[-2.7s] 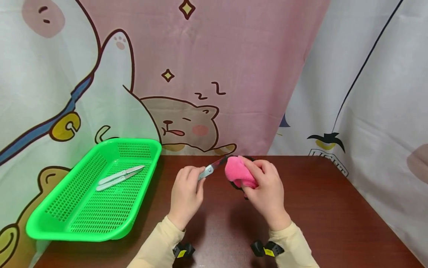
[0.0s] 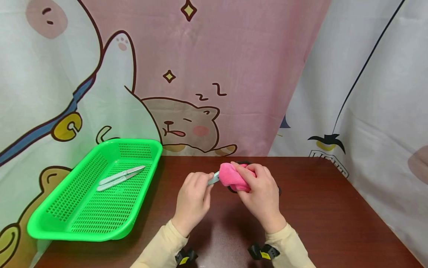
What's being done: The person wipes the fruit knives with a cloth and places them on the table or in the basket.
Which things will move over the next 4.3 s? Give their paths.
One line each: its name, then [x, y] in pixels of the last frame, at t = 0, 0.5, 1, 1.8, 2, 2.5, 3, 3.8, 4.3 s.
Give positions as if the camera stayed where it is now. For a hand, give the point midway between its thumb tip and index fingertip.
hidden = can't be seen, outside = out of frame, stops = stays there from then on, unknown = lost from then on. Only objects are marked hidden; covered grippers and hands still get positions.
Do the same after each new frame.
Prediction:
fruit knife with pale blue handle: [217, 176] [220, 174] [221, 173] [217, 171] [217, 171] [215, 177] [219, 175] [217, 172] [199, 155]
pink cloth: [233, 176] [239, 172] [251, 167] [259, 164] [250, 167] [230, 177] [236, 174] [257, 165] [259, 165]
left hand: [217, 181] [216, 180] [218, 180] [214, 178] [214, 178] [217, 180] [218, 181] [213, 179] [195, 160]
right hand: [239, 175] [247, 171] [260, 167] [268, 162] [258, 166] [237, 176] [243, 173] [267, 164] [268, 163]

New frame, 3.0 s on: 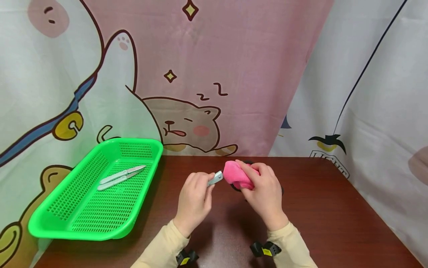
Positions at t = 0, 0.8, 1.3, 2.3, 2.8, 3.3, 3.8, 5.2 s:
fruit knife with pale blue handle: [220, 175] [218, 172] [199, 155] [126, 156] [130, 175] [131, 181] [129, 187] hidden
pink cloth: [237, 174] [258, 165] [260, 165] [261, 166] [261, 165] [261, 165] [262, 165] [252, 170]
left hand: [218, 181] [214, 179] [195, 160] [124, 160] [129, 178] [129, 185] [129, 187] [159, 157]
right hand: [244, 173] [268, 164] [269, 164] [271, 164] [271, 165] [271, 164] [271, 164] [261, 169]

